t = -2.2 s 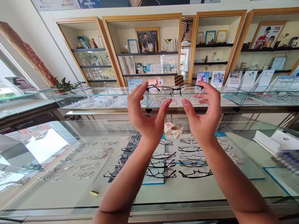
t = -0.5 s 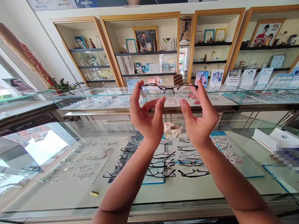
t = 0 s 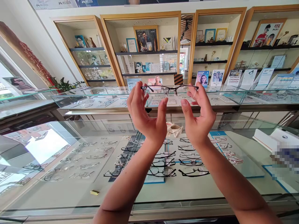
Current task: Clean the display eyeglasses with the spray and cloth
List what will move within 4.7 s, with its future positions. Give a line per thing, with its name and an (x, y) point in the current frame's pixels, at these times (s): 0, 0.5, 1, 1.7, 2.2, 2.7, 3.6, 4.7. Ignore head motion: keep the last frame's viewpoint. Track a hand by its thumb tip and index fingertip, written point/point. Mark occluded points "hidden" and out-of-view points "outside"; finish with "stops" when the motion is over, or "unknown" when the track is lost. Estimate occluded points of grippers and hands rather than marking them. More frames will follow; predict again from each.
black half-rim eyeglasses: (171, 89) (172, 89) (173, 89) (171, 88) (171, 89) (172, 89) (179, 94) (179, 95)
left hand: (165, 100)/(135, 80) (165, 100)/(140, 82) (166, 100)/(143, 83) (163, 97)/(149, 82) (163, 98)/(146, 85) (162, 98)/(145, 85) (171, 102)/(150, 87) (172, 102)/(162, 86)
right hand: (183, 104)/(199, 78) (183, 103)/(195, 81) (182, 103)/(198, 79) (185, 103)/(200, 77) (183, 102)/(194, 81) (186, 99)/(190, 83) (208, 95)/(200, 85) (202, 95)/(197, 92)

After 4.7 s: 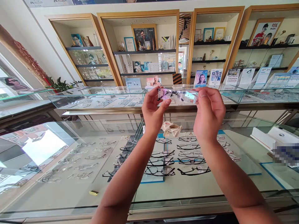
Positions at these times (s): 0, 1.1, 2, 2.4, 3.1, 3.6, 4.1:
black half-rim eyeglasses: (178, 95) (171, 96) (179, 99) (170, 96) (164, 139) hidden hidden
left hand: (170, 101)/(160, 86) (164, 100)/(152, 81) (168, 99)/(165, 100) (174, 101)/(173, 106) (163, 136)/(163, 138) (160, 147)/(162, 149) (161, 142)/(162, 142)
right hand: (200, 94)/(195, 91) (187, 96)/(185, 96) (179, 100)/(179, 102) (176, 105)/(169, 102) (186, 123)/(201, 132) (187, 127)/(200, 134) (184, 131)/(196, 137)

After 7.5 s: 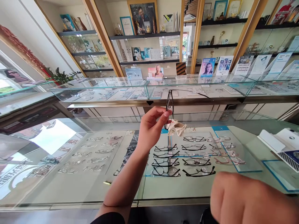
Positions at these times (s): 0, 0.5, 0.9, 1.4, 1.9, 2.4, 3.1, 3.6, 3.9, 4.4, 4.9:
round thin-rim eyeglasses: (170, 110) (170, 109) (170, 110) (172, 111) (159, 104) (171, 112) (184, 123) (184, 123) (182, 123) (176, 130) (174, 131)
small white spray bottle: hidden hidden hidden hidden hidden hidden (150, 127) (150, 126) (157, 125) (160, 131) (164, 134)
left hand: (172, 112)/(169, 115) (171, 113)/(168, 115) (171, 114)/(169, 116) (171, 115)/(170, 116) (161, 108)/(160, 110) (172, 118)/(170, 121) (156, 128)/(149, 122) (154, 129)/(152, 126) (160, 123)/(159, 118) (156, 121)/(164, 130) (165, 125)/(167, 132)

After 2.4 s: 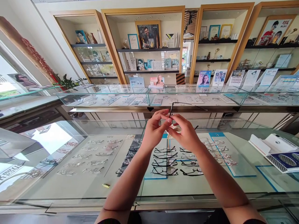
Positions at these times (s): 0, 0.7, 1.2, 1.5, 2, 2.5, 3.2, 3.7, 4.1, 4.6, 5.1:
round thin-rim eyeglasses: (171, 116) (182, 127) (183, 127) (181, 126) (175, 133) (173, 134) (184, 126) (187, 124) (190, 123) (191, 121) (192, 120)
small white spray bottle: hidden (151, 131) (151, 130) (158, 127) (161, 132) (164, 135) (163, 130) (156, 133) stops
cream cleaning cloth: (174, 128) (174, 128) (174, 128) (174, 128) (174, 128) (174, 128) (174, 128) (174, 128) (174, 128) (179, 133) (175, 120)
left hand: (171, 120)/(170, 123) (156, 132)/(150, 126) (155, 133)/(153, 130) (161, 126)/(160, 122) (157, 124)/(164, 133) (165, 128)/(167, 135) (165, 130)/(165, 134) (157, 136)/(156, 134) (156, 134)/(150, 125) (175, 128)/(174, 125) (167, 109)/(169, 107)
right hand: (166, 128)/(165, 120) (180, 131)/(176, 128) (181, 129)/(177, 128) (179, 130)/(175, 130) (175, 134)/(171, 138) (173, 136)/(169, 141) (184, 127)/(180, 129) (187, 125)/(184, 126) (190, 123)/(186, 125) (191, 121)/(187, 123) (191, 120)/(187, 123)

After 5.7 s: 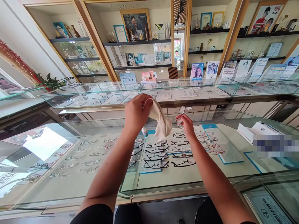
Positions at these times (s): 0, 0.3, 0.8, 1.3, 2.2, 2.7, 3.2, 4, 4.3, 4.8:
round thin-rim eyeglasses: (181, 116) (181, 116) (180, 117) (162, 116) (173, 106) (172, 106) (163, 114) (165, 114) (167, 107) (167, 108)
cream cleaning cloth: (160, 121) (154, 125) (142, 138) (130, 138) (141, 131) (140, 128) (123, 132) (123, 120) (130, 123) (135, 123)
left hand: (150, 102)/(153, 102) (150, 109)/(153, 111) (150, 119)/(148, 125) (145, 116)/(145, 121) (149, 118)/(148, 125) (148, 119)/(141, 129) (146, 115)/(146, 122) (141, 107)/(142, 109) (147, 108)/(149, 110) (152, 110)/(151, 112)
right hand: (180, 115)/(177, 118) (180, 116)/(178, 119) (180, 119)/(177, 121) (162, 114)/(161, 118) (172, 106)/(171, 110) (171, 106)/(170, 110) (163, 112)/(162, 119) (166, 113)/(164, 120) (169, 105)/(167, 111) (168, 106)/(166, 111)

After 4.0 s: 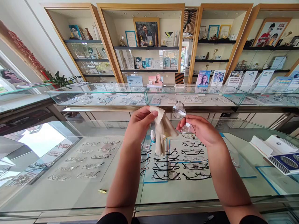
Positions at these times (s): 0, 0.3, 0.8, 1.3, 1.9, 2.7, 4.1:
round thin-rim eyeglasses: (183, 120) (187, 114) (185, 115) (191, 112) (193, 111) (177, 121) (173, 123)
cream cleaning cloth: (163, 128) (165, 132) (165, 131) (170, 131) (172, 131) (161, 132) (167, 130)
left hand: (160, 112)/(159, 114) (166, 113)/(165, 115) (170, 115)/(168, 117) (169, 117)/(165, 119) (169, 122)/(166, 124) (164, 112)/(157, 117) (168, 113)/(167, 118)
right hand: (185, 119)/(182, 127) (189, 112)/(186, 117) (187, 112)/(184, 117) (193, 110)/(191, 114) (194, 110)/(190, 115) (179, 120)/(176, 127) (171, 123)/(170, 131)

